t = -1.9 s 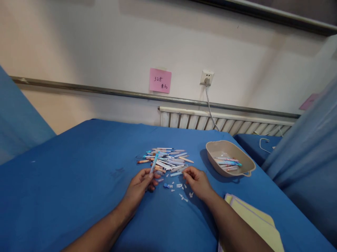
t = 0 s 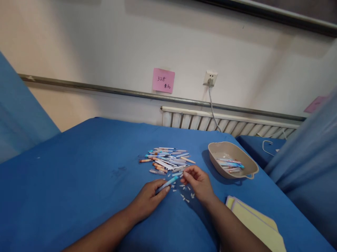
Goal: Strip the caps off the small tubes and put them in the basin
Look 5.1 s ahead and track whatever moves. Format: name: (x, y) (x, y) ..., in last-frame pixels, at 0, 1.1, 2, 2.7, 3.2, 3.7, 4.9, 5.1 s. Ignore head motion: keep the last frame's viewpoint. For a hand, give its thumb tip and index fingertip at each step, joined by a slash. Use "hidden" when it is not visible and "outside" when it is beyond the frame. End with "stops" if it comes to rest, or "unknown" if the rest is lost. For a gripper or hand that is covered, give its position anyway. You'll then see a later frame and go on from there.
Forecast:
light blue pen with teal grip: (168, 183) (168, 185) (170, 186) (169, 188) (157, 172) (160, 174) (170, 185) (170, 185)
left hand: (171, 188)/(173, 192) (172, 189)/(175, 194) (171, 191)/(170, 199) (171, 193)/(171, 200) (164, 176)/(163, 181) (167, 179)/(166, 182) (171, 189)/(168, 201) (171, 189)/(167, 201)
right hand: (184, 172)/(184, 174) (184, 174)/(181, 170) (185, 180)/(180, 182) (178, 183)/(181, 186) (170, 193)/(162, 184) (178, 185)/(170, 181) (185, 174)/(181, 169) (184, 175)/(181, 170)

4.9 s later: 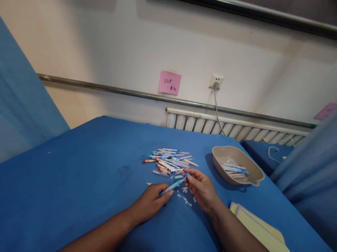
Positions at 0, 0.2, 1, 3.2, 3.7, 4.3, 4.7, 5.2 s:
light blue pen with teal grip: (173, 186) (173, 186) (174, 187) (237, 164) (240, 163) hidden hidden hidden
left hand: (174, 191)/(170, 202) (174, 191)/(170, 202) (172, 188)/(171, 201) (236, 166)/(233, 163) (237, 167)/(234, 163) (173, 159)/(170, 160) (151, 170)/(151, 170) (156, 175)/(156, 176)
right hand: (188, 177)/(185, 171) (188, 177)/(185, 171) (182, 182)/(182, 174) unknown

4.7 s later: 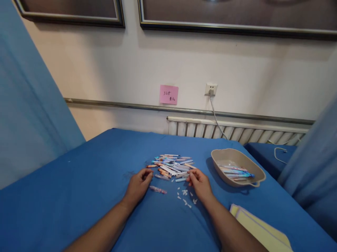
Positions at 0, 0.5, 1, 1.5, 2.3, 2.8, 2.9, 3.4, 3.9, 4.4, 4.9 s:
white pen refill: hidden hidden hidden hidden (180, 177) (179, 182) (180, 185) (180, 186) (180, 191) stops
light blue pen barrel: (182, 180) (182, 180) (182, 180) (181, 183) (181, 184) (184, 192) (184, 192) (186, 193) (189, 197) stops
translucent gray pen cap: hidden hidden hidden hidden hidden (179, 184) (181, 186) (182, 189) (187, 189) stops
left hand: (153, 173)/(154, 173) (157, 177)/(159, 179) (160, 181)/(162, 181) (161, 183)/(162, 185) (161, 192)/(164, 190) stops
right hand: (189, 171)/(188, 173) (196, 169)/(195, 168) (193, 174)/(189, 168) (188, 177)/(186, 179) (187, 179)/(185, 179) (188, 181)/(188, 183) (188, 180)/(189, 183) (190, 184)/(190, 184) (193, 185)/(191, 183) stops

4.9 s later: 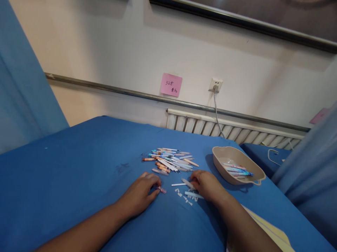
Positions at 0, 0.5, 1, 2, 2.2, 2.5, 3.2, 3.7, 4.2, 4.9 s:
white pen refill: (179, 185) (180, 177) (184, 174) (194, 164) (196, 162) (194, 166) (195, 171) (195, 171) (193, 173) (182, 184)
translucent pen grip section: hidden hidden hidden (179, 182) (174, 176) (169, 174) (169, 176) (170, 177) (172, 179) (175, 193)
left hand: (159, 190)/(161, 189) (161, 188)/(163, 189) (161, 189)/(161, 190) (177, 183)/(176, 184) (173, 180)/(174, 177) (173, 176)/(170, 174) (173, 176)/(169, 173) (173, 178)/(170, 174) (174, 179)/(171, 178) (178, 187)/(180, 195)
right hand: (193, 183)/(191, 182) (192, 180)/(188, 181) (193, 179)/(186, 175) (191, 170)/(190, 169) (191, 168)/(192, 169) (192, 167)/(190, 171) (192, 170)/(193, 172) (193, 170)/(194, 173) (190, 172)/(191, 174) (189, 171)/(190, 176)

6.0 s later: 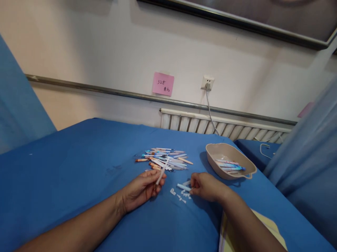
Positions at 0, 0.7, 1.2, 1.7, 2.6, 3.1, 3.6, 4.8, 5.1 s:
white pen refill: (164, 169) (169, 176) (170, 173) (165, 172) (172, 183) (189, 170) (186, 173) (179, 177) (178, 178)
translucent pen grip section: (160, 178) (164, 183) (165, 179) (161, 179) (166, 188) (166, 182) (166, 183) (162, 182) (160, 182)
light blue pen barrel: (184, 188) (174, 191) stops
left hand: (163, 174)/(164, 177) (166, 181)/(165, 187) (168, 179)/(166, 183) (167, 179)/(163, 182) (174, 189)/(167, 194) (173, 183)/(165, 189) (173, 184)/(166, 190) (170, 182)/(165, 182) (167, 176)/(167, 180)
right hand: (192, 193)/(193, 189) (185, 177)/(184, 180) (188, 166)/(187, 167) (172, 178)/(174, 181) (172, 178)/(173, 181) (196, 162)/(194, 169) (193, 165)/(191, 172) (176, 177)/(173, 181) (176, 176)/(174, 180)

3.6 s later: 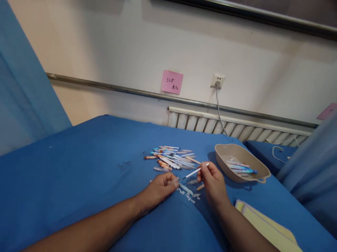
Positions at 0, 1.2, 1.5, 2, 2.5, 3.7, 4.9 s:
white pen refill: (195, 172) (188, 175) (188, 176) (197, 168) (195, 170) (183, 174) (174, 171)
left hand: (183, 182)/(175, 187) (179, 179)/(174, 180) (176, 174)/(176, 177) (181, 180)/(178, 184) (181, 185)/(178, 186) (181, 182)/(184, 189) (175, 173)/(179, 176)
right hand: (203, 164)/(200, 170) (185, 175)/(182, 179) (186, 174)/(183, 178) (195, 166)/(192, 171) (192, 168)/(190, 174) (190, 170)/(187, 167) (204, 162)/(203, 163)

